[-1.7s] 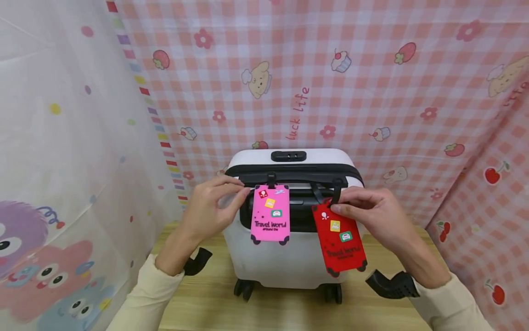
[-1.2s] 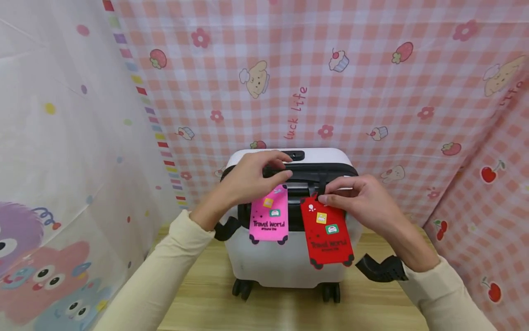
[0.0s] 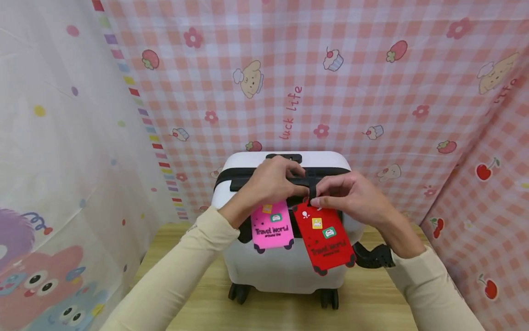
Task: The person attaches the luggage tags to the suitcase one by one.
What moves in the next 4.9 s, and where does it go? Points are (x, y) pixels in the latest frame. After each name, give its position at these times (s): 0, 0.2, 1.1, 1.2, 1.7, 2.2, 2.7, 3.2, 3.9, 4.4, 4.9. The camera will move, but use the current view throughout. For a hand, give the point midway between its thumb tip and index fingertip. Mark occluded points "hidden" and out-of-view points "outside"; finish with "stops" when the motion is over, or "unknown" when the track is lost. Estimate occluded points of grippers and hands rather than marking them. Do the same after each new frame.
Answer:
red luggage tag with black strap: (323, 235) (322, 235) (317, 232) (316, 232) (317, 232) (313, 225) (310, 222) stops
left hand: (305, 183) (305, 183) (304, 181) (304, 180) (301, 174) (297, 165) (294, 161) (296, 171) stops
right hand: (311, 201) (310, 201) (308, 201) (309, 201) (309, 198) (308, 192) (302, 185) (308, 181) (303, 186) stops

